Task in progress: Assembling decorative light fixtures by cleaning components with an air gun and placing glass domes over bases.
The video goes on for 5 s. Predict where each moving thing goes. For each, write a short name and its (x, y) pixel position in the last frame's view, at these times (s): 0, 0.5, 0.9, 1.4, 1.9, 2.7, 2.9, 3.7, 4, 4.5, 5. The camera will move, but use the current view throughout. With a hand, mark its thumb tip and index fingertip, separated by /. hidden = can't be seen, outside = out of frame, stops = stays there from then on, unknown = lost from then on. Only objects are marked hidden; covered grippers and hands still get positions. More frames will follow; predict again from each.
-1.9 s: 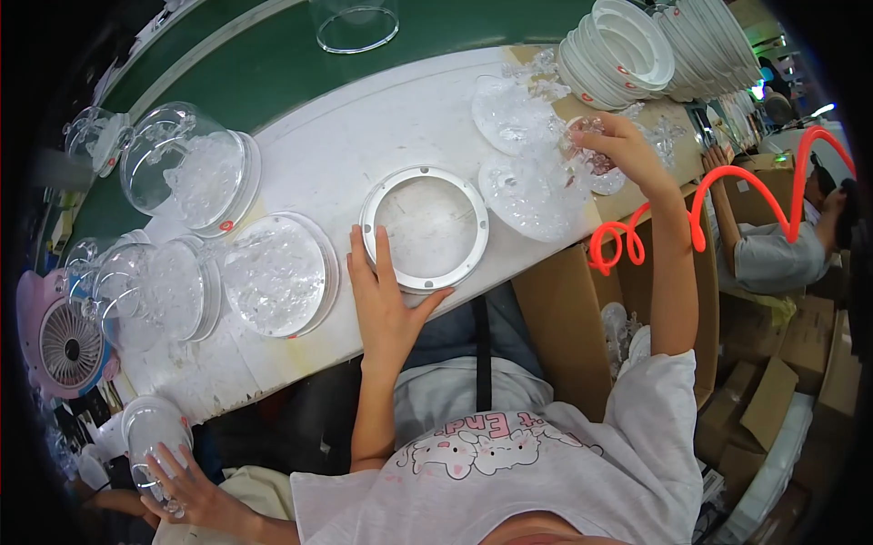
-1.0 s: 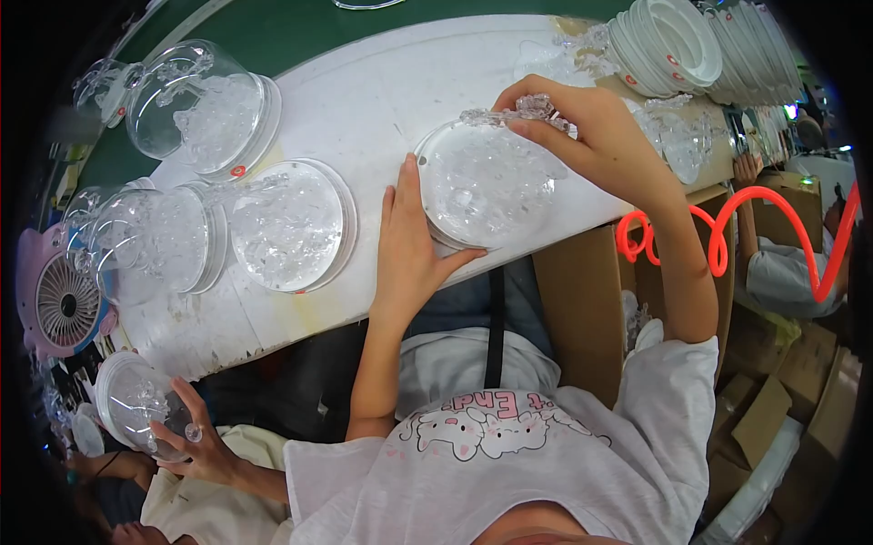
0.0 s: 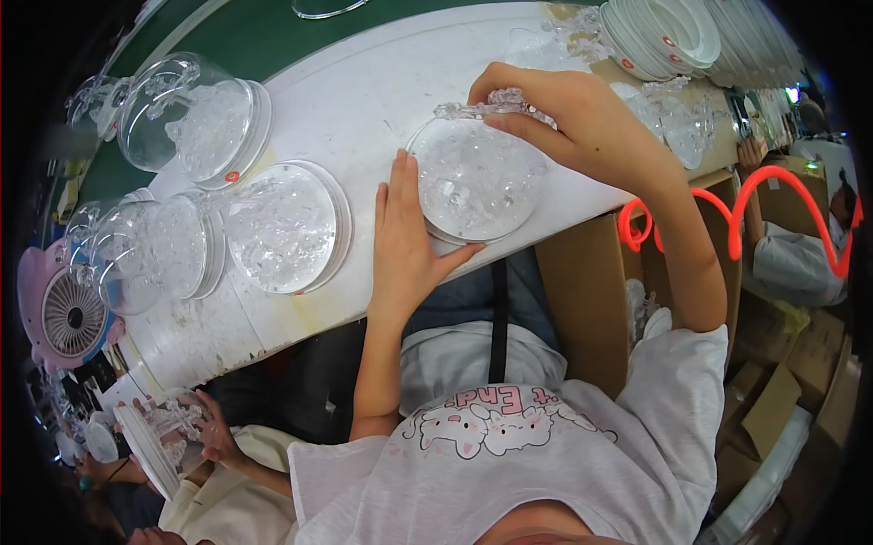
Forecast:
white plastic ring base: (469, 181) (472, 177) (476, 183) (398, 117) (390, 118) stops
clear cross ornament on disc: (480, 162) (494, 161) (482, 168) (398, 94) (382, 90) stops
white plastic ring base: (677, 26) (677, 26) (677, 26) (677, 26) (681, 14) (590, 147) (536, 200) (535, 195) (527, 191) stops
left hand: (478, 243)/(410, 157) (474, 240)/(415, 156) (477, 242)/(413, 159) (421, 269)/(379, 220) (424, 241)/(417, 210) (447, 256)/(426, 216) (503, 280)/(494, 226) (488, 252)/(468, 196) (493, 251)/(464, 190) (499, 250)/(471, 189) (489, 251)/(458, 190)
right hand: (500, 118)/(489, 98) (499, 120)/(493, 101) (540, 229)/(521, 108) (442, 166)/(443, 61) (653, 2)/outside (611, 224)/(623, 181) (543, 263)/(550, 218) unknown

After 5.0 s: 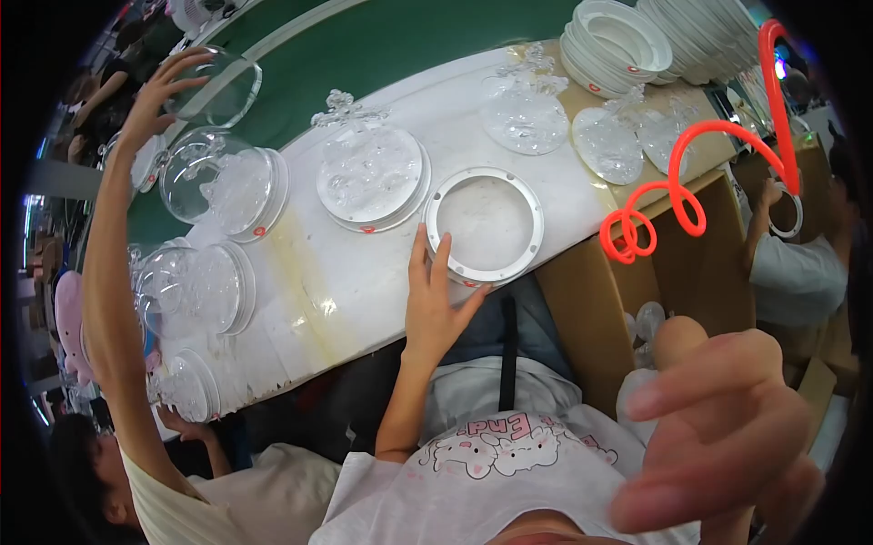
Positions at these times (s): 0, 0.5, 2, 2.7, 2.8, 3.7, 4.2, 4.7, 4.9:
white plastic ring base: (483, 226) (483, 226) (483, 226) (478, 217) (483, 217) (485, 220) (487, 218) (464, 267) (414, 302)
clear cross ornament on disc: (525, 109) (525, 109) (538, 95) (527, 186) (515, 200) (496, 207) (495, 208) (471, 250) (409, 290)
left hand: (488, 285)/(451, 232) (487, 286)/(449, 233) (494, 280)/(453, 230) (502, 279)/(426, 220) (504, 278)/(428, 217) (502, 278)/(436, 218) (505, 278)/(435, 215) (497, 308)/(418, 255) (450, 340)/(353, 306)
right hand: (633, 535)/outside (489, 460)/(497, 492) (530, 46)/(536, 21) (546, 130)/(537, 116) (530, 156)/(526, 141) (502, 176)/(497, 156) (501, 171)/(498, 156) (479, 235)/(469, 200) (421, 305)/(393, 243)

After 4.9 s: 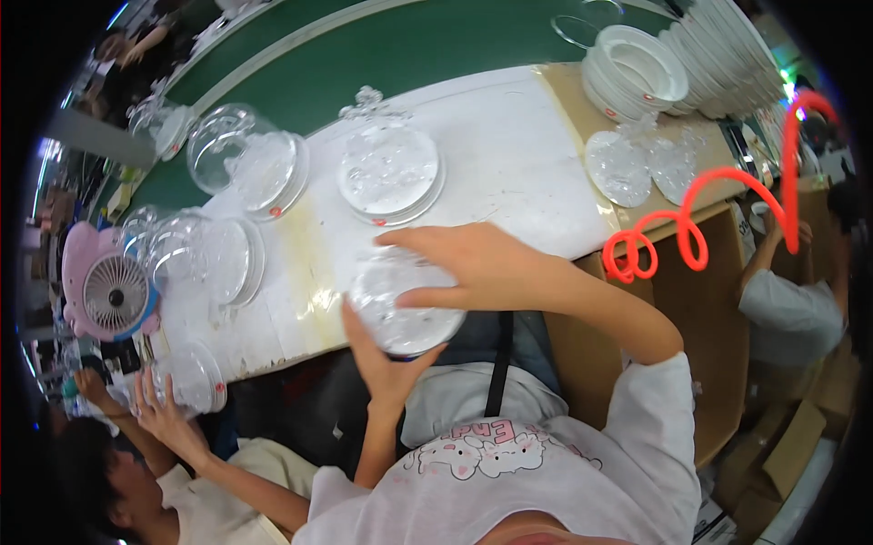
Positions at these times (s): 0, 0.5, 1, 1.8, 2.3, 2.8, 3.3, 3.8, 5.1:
white plastic ring base: (406, 300) (319, 277) stops
clear cross ornament on disc: (404, 290) (306, 274) stops
white plastic ring base: (641, 65) (633, 64) (539, 81) (501, 219) (496, 217) (493, 219) (489, 220) stops
clear cross ornament on disc: (619, 163) (619, 163) (619, 163) (613, 159) (582, 171) (519, 202) (489, 216) (486, 212) (485, 206)
left hand: (438, 342)/(349, 300) (355, 310)/(270, 297) (423, 317)/(349, 287) (498, 283)/(509, 248) (497, 280)/(470, 221) (500, 279)/(449, 209) (501, 278)/(448, 210) (505, 281)/(444, 208) (507, 280)/(457, 207)
right hand: (411, 300)/(391, 241) (603, 74)/(608, 73) (588, 114)/(578, 106) (615, 111)/(639, 113) (589, 163)/(597, 138) (566, 204)/(574, 179) (514, 232)/(518, 211) (521, 223)/(526, 196) (536, 172)/(540, 158)

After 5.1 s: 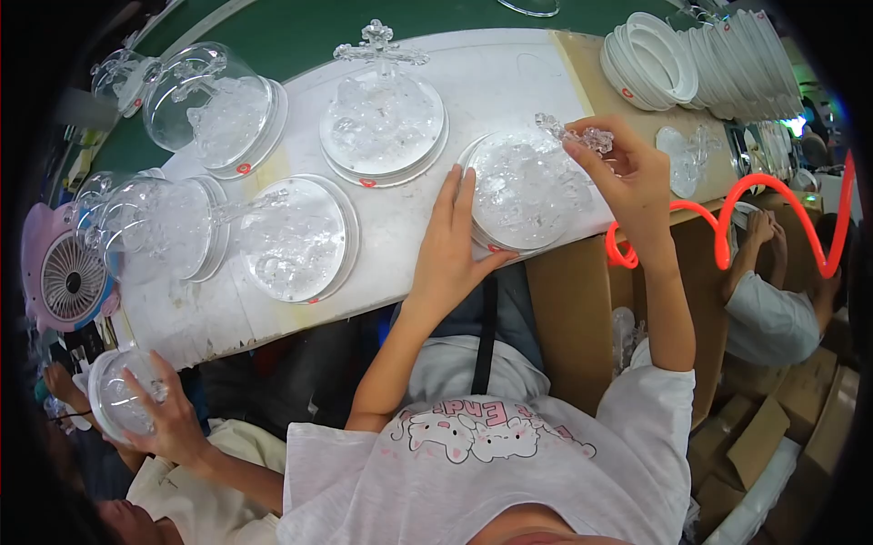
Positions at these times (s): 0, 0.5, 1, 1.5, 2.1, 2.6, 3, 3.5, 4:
white plastic ring base: (516, 193) (519, 191) (525, 192) (513, 124) (494, 86) stops
clear cross ornament on disc: (532, 180) (538, 179) (541, 180) (525, 102) (499, 65) stops
white plastic ring base: (660, 59) (660, 59) (660, 59) (660, 59) (665, 59) (687, 69) (549, 195) (470, 220) (475, 219)
clear cross ornament on disc: (683, 158) (683, 158) (683, 158) (683, 158) (683, 158) (683, 158) (683, 158) (677, 163) (649, 173)
left hand: (513, 254)/(472, 169) (509, 252)/(469, 174) (507, 247)/(469, 171) (499, 241)/(462, 168) (496, 236)/(479, 176) (493, 238)/(474, 177) (558, 263)/(577, 233) (456, 285)/(481, 263) (477, 285)/(455, 221)
right hand: (573, 147)/(578, 132) (563, 142)/(564, 126) (569, 203)/(578, 119) (559, 161)/(585, 99) (634, 69)/(643, 56) (693, 102)/(695, 92) (648, 174)/(641, 163) (701, 164)/(707, 137) (675, 152)/(682, 144)

